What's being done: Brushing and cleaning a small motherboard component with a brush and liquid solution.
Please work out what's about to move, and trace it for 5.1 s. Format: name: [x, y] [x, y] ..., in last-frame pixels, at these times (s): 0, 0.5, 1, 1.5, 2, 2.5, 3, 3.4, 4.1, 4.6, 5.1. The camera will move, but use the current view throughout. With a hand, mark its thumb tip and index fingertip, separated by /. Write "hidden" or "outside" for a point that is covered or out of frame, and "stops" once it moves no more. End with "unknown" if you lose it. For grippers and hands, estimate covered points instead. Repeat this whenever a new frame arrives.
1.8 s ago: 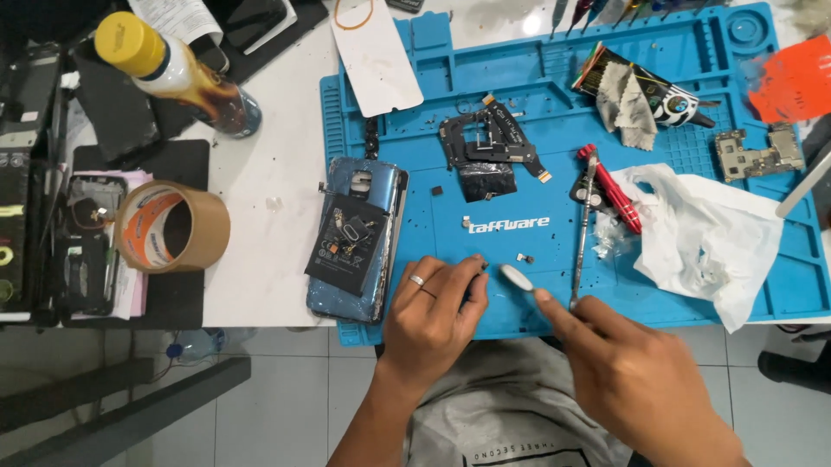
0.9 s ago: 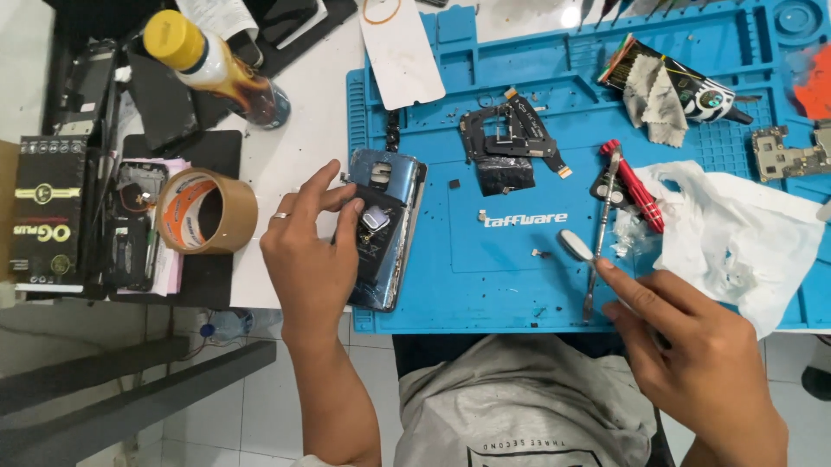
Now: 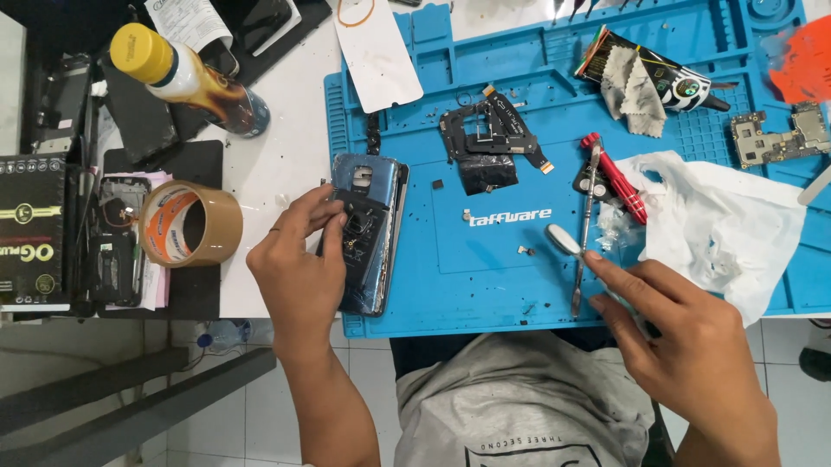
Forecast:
white-headed toothbrush: [576, 250] [576, 249] [584, 249] [603, 239] [603, 239] [564, 256] [520, 266] [518, 274] [511, 260] [517, 267] [534, 282]
tiny black and metal flex component: [526, 250] [526, 250] [506, 250] [487, 249] [467, 248] [469, 250] [495, 255] [493, 260] [495, 257] stops
left hand: [341, 218]/[330, 188] [323, 221]/[335, 196] [533, 260]/[537, 229] [536, 249]/[560, 209] [463, 251]/[469, 211] [463, 252]/[476, 219] [497, 258]/[494, 225] [491, 258]/[492, 223] [495, 259]/[490, 229] stops
right hand: [600, 305]/[590, 254] [598, 305]/[590, 253] [602, 299]/[598, 255] [614, 294]/[617, 245] [610, 291]/[614, 245] [586, 315]/[577, 261] [562, 323]/[531, 274] [574, 331]/[528, 285] [567, 322]/[522, 274] [573, 327]/[531, 276] [579, 334]/[542, 288]

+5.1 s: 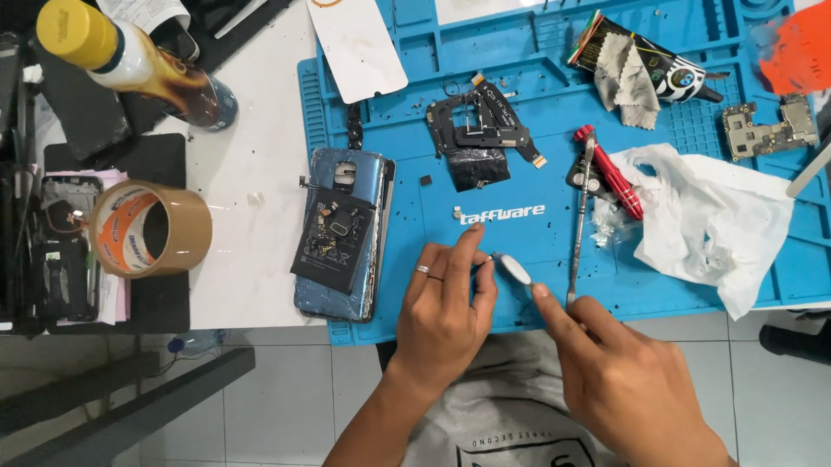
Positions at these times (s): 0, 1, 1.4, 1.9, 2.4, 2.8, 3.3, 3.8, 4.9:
white-headed toothbrush: [527, 280] [507, 255] [509, 261] [500, 252] [510, 257] [506, 250] [515, 270] [525, 281] [505, 255]
right hand: [574, 333]/[536, 287] [564, 315]/[519, 264] [567, 317]/[521, 269] [562, 310]/[514, 261] [563, 318]/[522, 269] [562, 309]/[520, 260] [569, 324]/[528, 279] [574, 329]/[534, 285] [564, 313]/[519, 263]

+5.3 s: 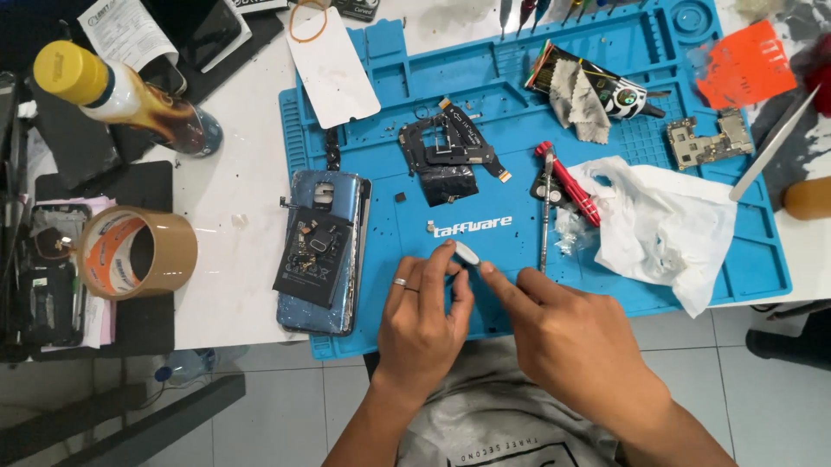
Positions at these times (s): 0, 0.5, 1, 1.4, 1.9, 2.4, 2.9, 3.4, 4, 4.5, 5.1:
white-headed toothbrush: [475, 261] [471, 262] [482, 275] [482, 271] [494, 283] [515, 282] [524, 272] [524, 273] [525, 273] [524, 272] [481, 264]
tiny black and metal flex component: [462, 267] [461, 267] [459, 268] [458, 267] [459, 268] [455, 271] [302, 252] hidden hidden hidden hidden
tiny black connector piece: hidden hidden hidden hidden hidden hidden hidden hidden hidden [454, 231] [458, 263]
left hand: [462, 264]/[455, 244] [461, 266]/[456, 244] [461, 266]/[456, 244] [461, 266]/[454, 245] [461, 266]/[454, 245] [455, 269]/[447, 246] [304, 251]/[268, 235] [286, 264]/[259, 246] [415, 210]/[421, 139] [454, 229]/[446, 170] [460, 263]/[448, 221]
right hand: [534, 312]/[487, 268] [525, 314]/[481, 271] [537, 323]/[494, 279] [533, 323]/[493, 278] [533, 326]/[499, 283] [552, 324]/[525, 283] [553, 315]/[531, 276] [551, 318]/[532, 275] [553, 317]/[535, 277] [555, 317]/[533, 276] [522, 306]/[492, 269]

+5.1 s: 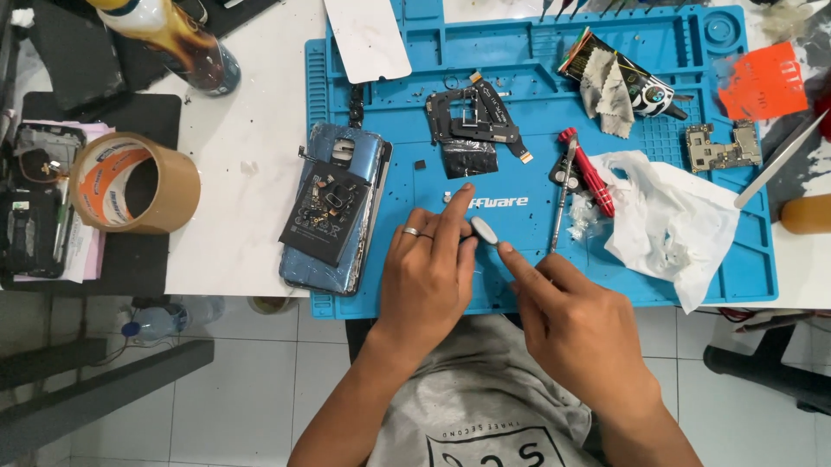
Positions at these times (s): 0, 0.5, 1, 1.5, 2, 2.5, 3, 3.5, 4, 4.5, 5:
white-headed toothbrush: [493, 240] [515, 241] [489, 256] [480, 246] [467, 229] [481, 249] [491, 266] [490, 264] [478, 239] [467, 233] [472, 237]
tiny black connector piece: [473, 235] [450, 232] [459, 232] stops
left hand: [472, 237]/[470, 191] [445, 232]/[437, 190] [458, 233]/[445, 196] [457, 234]/[444, 196] [455, 236]/[445, 198] stops
right hand: [528, 284]/[504, 245] [540, 289]/[524, 246] [526, 299]/[496, 256] [529, 296]/[487, 252] [517, 285]/[477, 238] [528, 302]/[489, 256] [527, 314]/[495, 267] [525, 310]/[496, 266] [520, 289]/[485, 247] [516, 288]/[477, 241] [517, 292]/[483, 246]

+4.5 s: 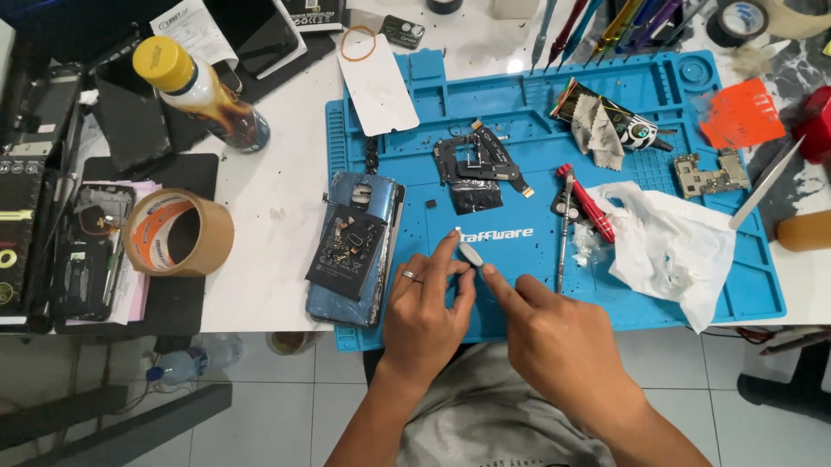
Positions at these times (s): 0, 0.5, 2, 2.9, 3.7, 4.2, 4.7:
white-headed toothbrush: [479, 262] [484, 266] [482, 263] [484, 261] [546, 265] [553, 268] [543, 267]
tiny black connector piece: [470, 266] [469, 267] [468, 268] [469, 266] [354, 190] hidden hidden
tiny silver phone component: [457, 230] [457, 230] [457, 230] [457, 230] [457, 230] [465, 235] [473, 241]
left hand: [466, 266]/[456, 234] [468, 265]/[456, 235] [468, 266]/[457, 236] [469, 266]/[466, 230] [352, 199]/[348, 160] [468, 240]/[463, 198] [467, 246]/[473, 217]
right hand: [529, 313]/[489, 270] [529, 318]/[495, 274] [528, 311]/[492, 272] [528, 305]/[493, 268] [569, 315]/[555, 264] [575, 319]/[564, 269] [566, 318]/[552, 269]

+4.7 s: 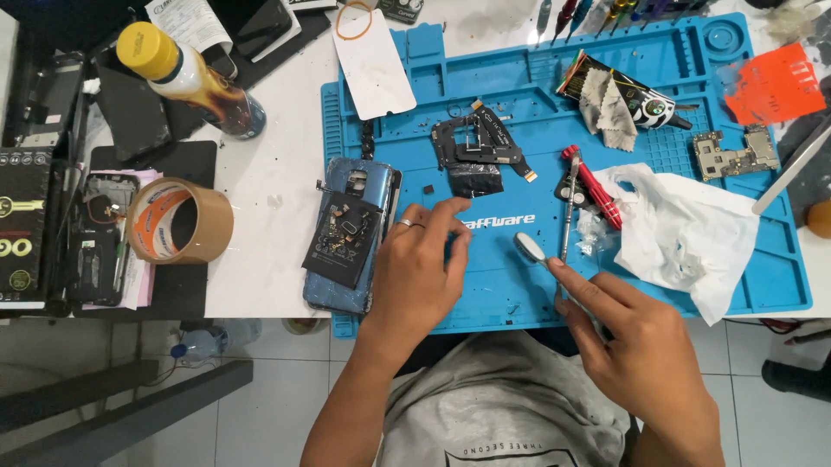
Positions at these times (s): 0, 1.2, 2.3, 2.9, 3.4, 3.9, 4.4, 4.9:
white-headed toothbrush: [541, 257] [500, 251] [494, 242] [545, 266] stops
tiny silver phone component: [469, 231] [480, 240] [481, 243] [485, 240] [351, 188] hidden hidden hidden
small black square chip: [427, 189] [427, 189] [427, 189] [427, 189] [427, 189] [428, 191] [436, 199] [359, 174]
left hand: [462, 236]/[467, 206] [474, 242]/[467, 212] [476, 245]/[470, 217] [485, 246]/[491, 214] [349, 194]/[338, 158] [428, 197]/[431, 161] [431, 190]/[423, 160] [346, 180]/[348, 147]
right hand: [565, 310]/[550, 259] [541, 308]/[509, 256] [543, 301]/[503, 251] [574, 316]/[553, 267] stops

